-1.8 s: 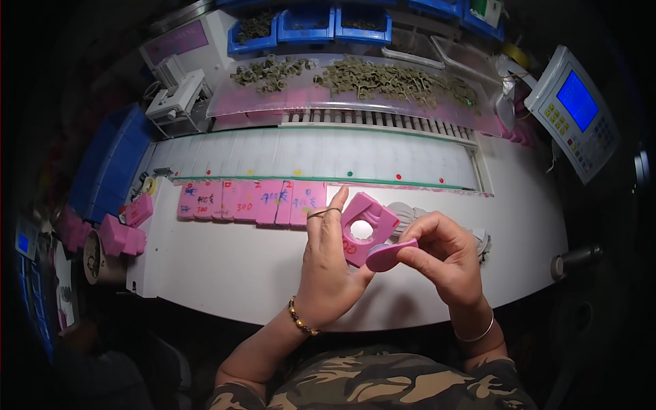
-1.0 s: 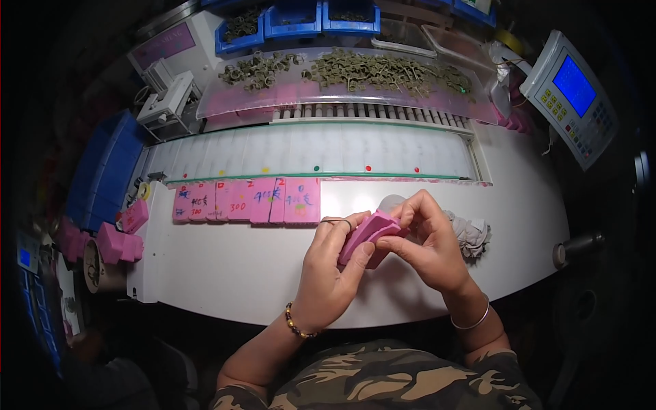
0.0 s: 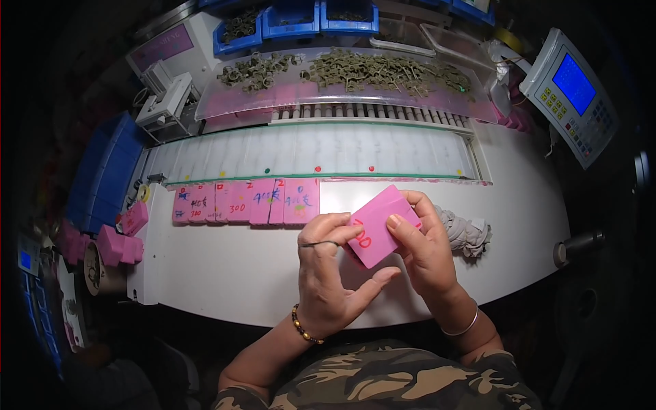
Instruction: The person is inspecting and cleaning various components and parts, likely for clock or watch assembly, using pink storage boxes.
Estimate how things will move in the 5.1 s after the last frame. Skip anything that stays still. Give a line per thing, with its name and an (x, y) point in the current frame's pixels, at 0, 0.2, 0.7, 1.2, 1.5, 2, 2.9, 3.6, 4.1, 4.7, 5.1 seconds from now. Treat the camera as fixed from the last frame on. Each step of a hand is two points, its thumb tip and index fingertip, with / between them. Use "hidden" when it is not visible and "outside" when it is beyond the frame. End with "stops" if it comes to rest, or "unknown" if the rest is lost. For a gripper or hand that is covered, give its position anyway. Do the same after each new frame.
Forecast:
large pink rubber mold marked 300: (381, 225) (374, 231) (364, 265) (361, 266) (359, 254) (364, 262) (377, 245) (377, 251) (387, 255) (364, 243) (270, 142)
round pink and blue mold insert: hidden hidden (370, 237) (365, 238) (360, 222) (365, 234) hidden hidden hidden hidden hidden
black rubber band: (321, 243) (325, 240) (337, 228) (336, 224) (327, 219) (336, 229) (336, 239) (361, 244) (415, 241) (379, 214) (274, 140)
left hand: (380, 260)/(353, 222) (372, 258)/(361, 230) (350, 236)/(360, 231) (349, 229)/(359, 228) (347, 228)/(349, 214) (354, 241)/(359, 229) (368, 259)/(355, 237) (355, 265)/(368, 229) (297, 246)/(299, 226) (349, 263)/(353, 228) (281, 155)/(261, 143)
right hand: (390, 218)/(388, 204) (382, 228)/(381, 194) (377, 222)/(369, 215) (376, 224)/(364, 215) (370, 243)/(362, 223) (374, 233)/(365, 214) (378, 260)/(376, 237) (389, 258)/(381, 236) (400, 265)/(402, 232) (380, 235)/(376, 192) (398, 231)/(407, 183)

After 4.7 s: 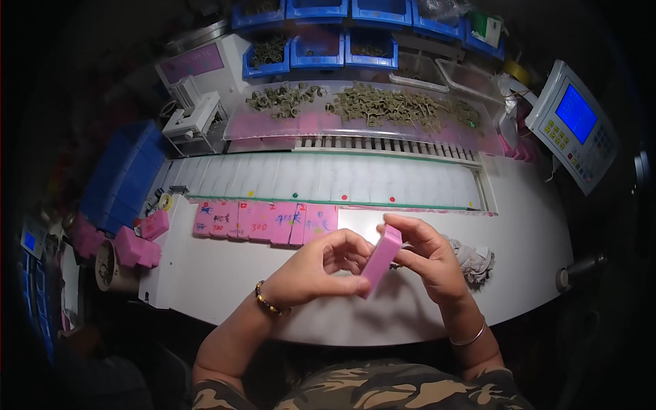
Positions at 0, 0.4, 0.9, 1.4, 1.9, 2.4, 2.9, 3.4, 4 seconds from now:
large pink rubber mold marked 300: (380, 261) (292, 168) (270, 164) (247, 158) stops
black rubber band: (391, 240) (294, 166) hidden hidden hidden hidden hidden hidden hidden
left hand: (362, 283)/(366, 252) (299, 181)/(281, 168) (287, 186)/(272, 177) (298, 220)/(286, 223) (294, 221)/(278, 215) (300, 216)/(281, 216) (335, 241)/(337, 220) (441, 190)/(447, 159) (445, 156)/(441, 148)
right hand: (390, 259)/(388, 220) (407, 256)/(416, 213) (478, 219)/(487, 189) (551, 185)/(559, 169) (558, 178)/(567, 172) (556, 175)/(564, 171) (540, 187)/(545, 183) (512, 179)/(529, 175) (519, 165)/(522, 160)

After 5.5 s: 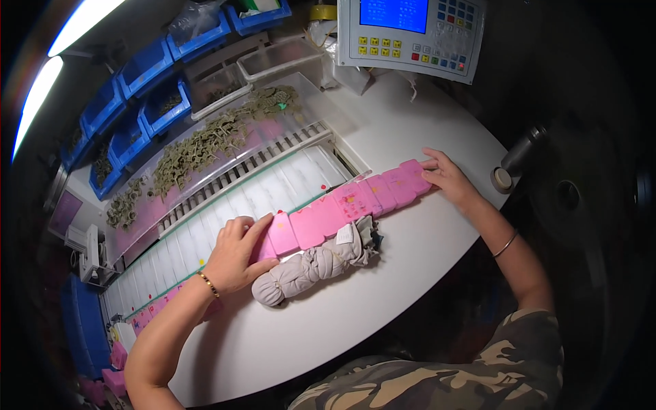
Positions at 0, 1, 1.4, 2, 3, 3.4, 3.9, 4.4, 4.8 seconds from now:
gray cloth powder bag: (313, 266) (313, 266) (313, 266) (313, 266) (313, 266) (313, 266) (291, 273) (259, 337) (310, 297)
row of pink rubber molds: (346, 205) (259, 261) stops
small pink rubber mold: (261, 246) (251, 341) (249, 342) (252, 340) (243, 345) (259, 340) (256, 339) (247, 330) (260, 334)
pink and blue mold core: hidden hidden hidden (270, 337) (250, 347) (233, 256) (219, 269) stops
green wax ring casting: hidden hidden hidden (270, 337) (255, 350) (236, 253) (223, 269) stops
thick pink rubber mold: (417, 176) (395, 189) stops
left hand: (275, 266)/(268, 216) (274, 345)/(259, 317) (262, 351)/(254, 330) (244, 329)/(254, 321) (287, 359)/(258, 317) (290, 356)/(259, 315) (288, 357)/(258, 307) (291, 351)/(256, 310) (292, 349)/(267, 321)
right hand: (420, 179)/(420, 151) (291, 339)/(261, 332) (290, 341)/(262, 336) (295, 350)/(280, 351) (278, 352)/(254, 344) (241, 257)/(235, 242) (290, 286)/(251, 286) (284, 351)/(246, 352) (329, 299)/(291, 300)

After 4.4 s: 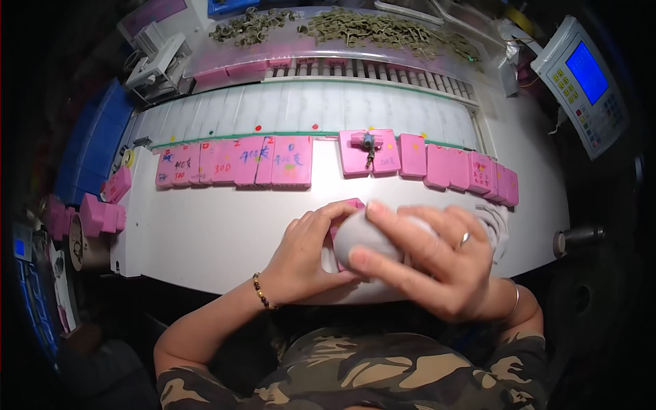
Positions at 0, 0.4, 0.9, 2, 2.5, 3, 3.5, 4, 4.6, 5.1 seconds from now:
gray cloth powder bag: (415, 238) (456, 225) (477, 217) stops
small pink rubber mold: (343, 225) (361, 237) (375, 255) stops
pink and blue mold core: (368, 141) (368, 141) (370, 145) (382, 201) (398, 180) (403, 183) (407, 187) (411, 190) (391, 204) (393, 223)
pink mold core plug with blue tip: (357, 140) (357, 140) (356, 141) (329, 208) (307, 204) hidden hidden hidden (308, 152) (363, 220)
green wax ring casting: (369, 145) (369, 145) (367, 146) (361, 189) (345, 178) (353, 198) (278, 98) hidden hidden hidden
left hand: (356, 273)/(353, 210) (359, 272)/(366, 228) (354, 246)/(361, 225) (362, 198)/(365, 187) (348, 188)/(349, 175) (348, 203)/(351, 193) (279, 107)/(278, 101) (220, 21)/(220, 19) (302, 149)/(310, 135) (357, 227)/(352, 203)
right hand: (387, 269)/(356, 250) (433, 240)/(405, 220) (383, 148)/(376, 138) (374, 211)/(374, 194) (409, 169)/(394, 165) (356, 197)/(365, 200) (368, 191)/(382, 193) (401, 174)/(395, 163) (391, 205)/(383, 192) (390, 230)/(395, 206)

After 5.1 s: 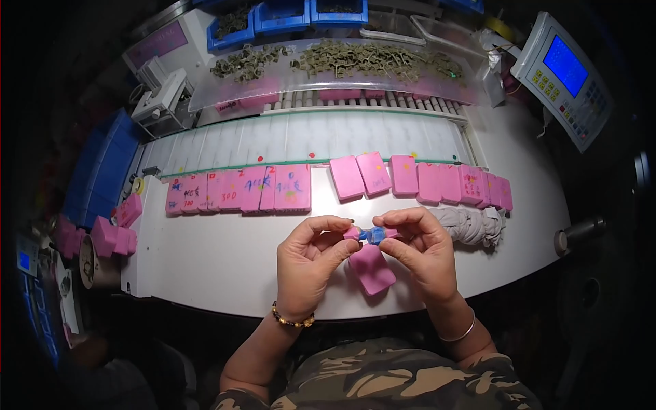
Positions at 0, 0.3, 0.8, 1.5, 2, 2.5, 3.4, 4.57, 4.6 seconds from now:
small pink rubber mold: (372, 270) (372, 270) (372, 270) (372, 270) (372, 270) (372, 270) (371, 266) (364, 260) (362, 258)
pink and blue mold core: (381, 235) (379, 240) (378, 246) (409, 227) (416, 227) (436, 227) (436, 242) (392, 274) (382, 279)
pink mold core plug with blue tip: (355, 235) (361, 241) (365, 246) (407, 241) (414, 238) (434, 239) (434, 252) (390, 289) (382, 293)
left hand: (352, 244)/(346, 222) (360, 254)/(352, 232) (364, 261)/(357, 239) (370, 259)/(366, 238) (341, 257)/(335, 227) (340, 256)/(333, 231) (367, 300)/(364, 269) (365, 287)/(348, 259) (363, 284)/(345, 258)
right hand: (383, 244)/(386, 221) (380, 250)/(384, 228) (380, 259)/(384, 239) (400, 254)/(409, 212) (413, 246)/(413, 223) (436, 243)/(444, 227) (437, 255)/(440, 233) (389, 291)/(395, 247) (382, 295)/(387, 252)

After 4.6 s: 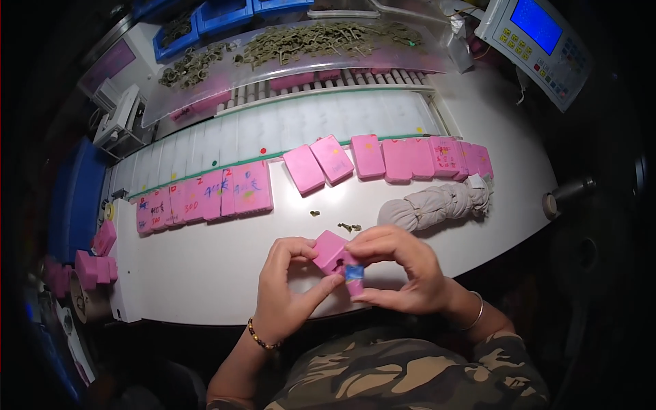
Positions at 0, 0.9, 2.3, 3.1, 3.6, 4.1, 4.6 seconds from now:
small pink rubber mold: (331, 253) (320, 246) (322, 220) (210, 127) (182, 133) stops
pink and blue mold core: (354, 274) (338, 246) hidden hidden hidden hidden hidden
pink mold core plug with blue tip: (356, 289) (334, 259) hidden hidden hidden hidden hidden
thick pink rubber mold: (483, 161) (483, 161) (483, 161) (483, 161) (483, 161) (479, 163) (460, 148)
left hand: (338, 279)/(315, 254) (348, 272)/(316, 250) (304, 235)/(276, 212) (221, 133)/(205, 129) (255, 167)/(244, 158) (261, 201)/(250, 188) (298, 221)/(293, 195)
right hand: (358, 290)/(354, 245) (338, 265)/(348, 228) (332, 226)/(340, 204) (502, 118)/(514, 99) (547, 87)/(547, 77) (480, 178)/(471, 143) (469, 163)/(461, 123)

